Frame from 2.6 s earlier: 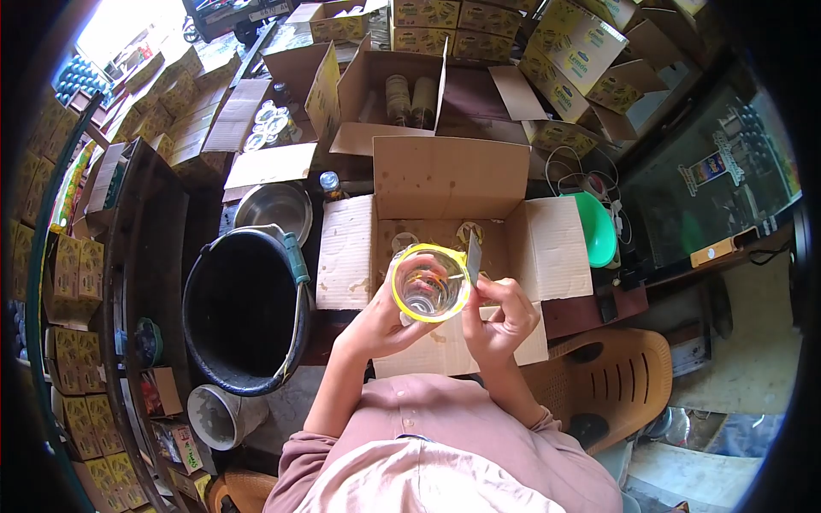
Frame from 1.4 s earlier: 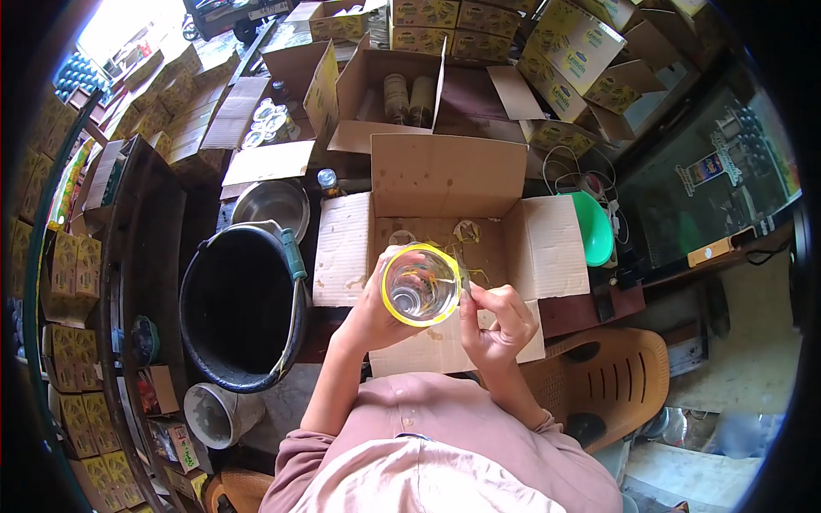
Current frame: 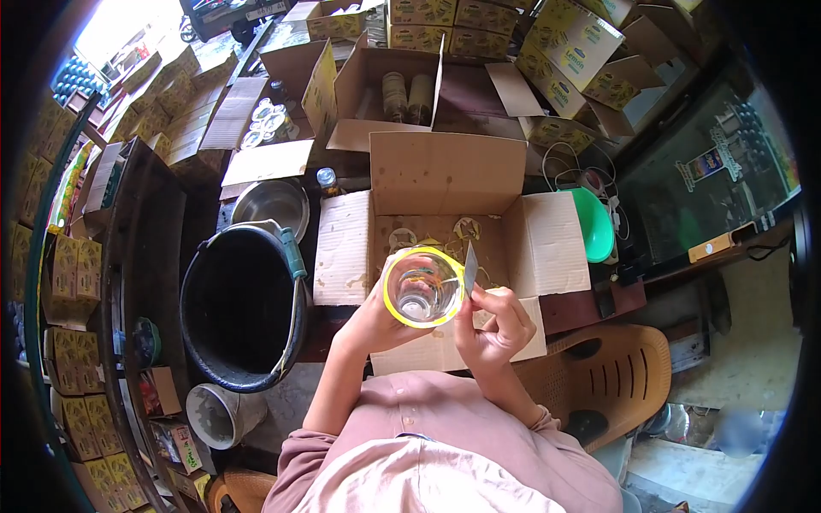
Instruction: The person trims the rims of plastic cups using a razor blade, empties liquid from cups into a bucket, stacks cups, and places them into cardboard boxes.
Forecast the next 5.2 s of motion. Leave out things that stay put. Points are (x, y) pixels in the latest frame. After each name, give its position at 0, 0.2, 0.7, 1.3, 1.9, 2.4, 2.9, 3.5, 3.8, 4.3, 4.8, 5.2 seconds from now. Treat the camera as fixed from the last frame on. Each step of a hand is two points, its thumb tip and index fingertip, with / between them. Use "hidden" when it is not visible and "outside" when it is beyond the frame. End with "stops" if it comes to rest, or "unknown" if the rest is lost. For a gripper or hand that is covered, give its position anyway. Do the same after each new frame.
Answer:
left hand: (439, 324)/(431, 262) (440, 327)/(435, 264) (440, 318)/(426, 261) (436, 320)/(426, 268) (436, 308)/(419, 250) (435, 313)/(416, 255) (433, 315)/(416, 255) (434, 324)/(427, 263) (431, 317)/(419, 254) (434, 325)/(430, 265) (439, 327)/(435, 265) (441, 328)/(430, 259)

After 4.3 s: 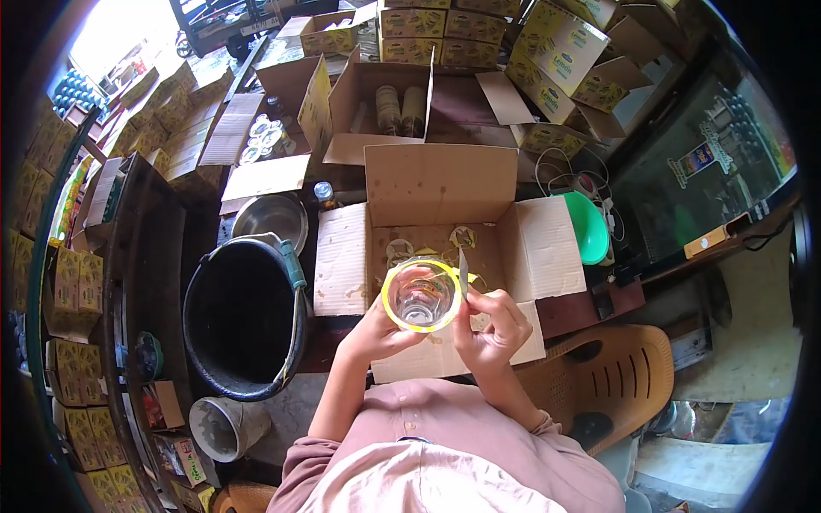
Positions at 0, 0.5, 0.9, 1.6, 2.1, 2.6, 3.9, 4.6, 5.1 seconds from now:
left hand: (429, 329)/(424, 271) (435, 330)/(429, 271) (437, 331)/(423, 265) (432, 319)/(421, 266) (443, 317)/(420, 259) (441, 331)/(426, 270) (428, 321)/(422, 263) (426, 331)/(424, 270) (434, 318)/(416, 261)

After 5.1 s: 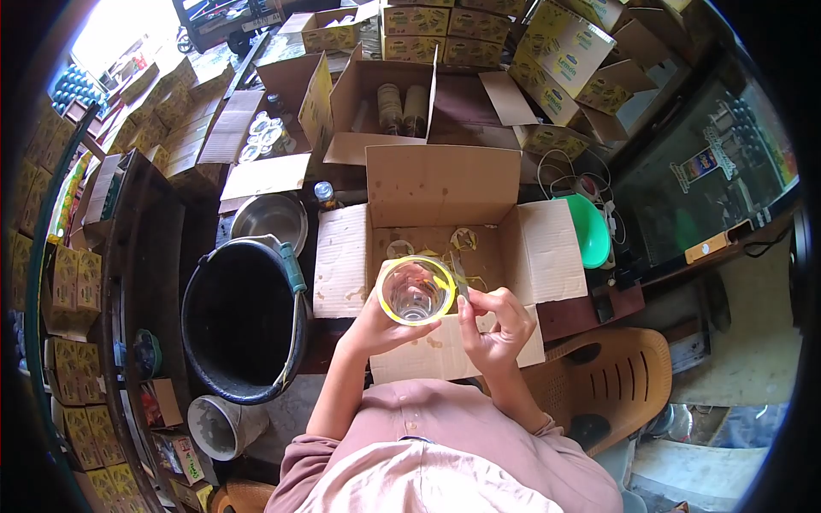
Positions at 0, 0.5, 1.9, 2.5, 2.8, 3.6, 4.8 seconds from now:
clear plastic cup with yellow rim: (416, 292) (421, 303) (424, 291) (429, 301) (427, 305) (419, 299) (419, 294)
left hand: (436, 325)/(419, 268) (433, 334)/(426, 281) (431, 328)/(422, 269) (438, 333)/(431, 277) (437, 336)/(436, 282) (435, 332)/(423, 272) (424, 319)/(416, 262)

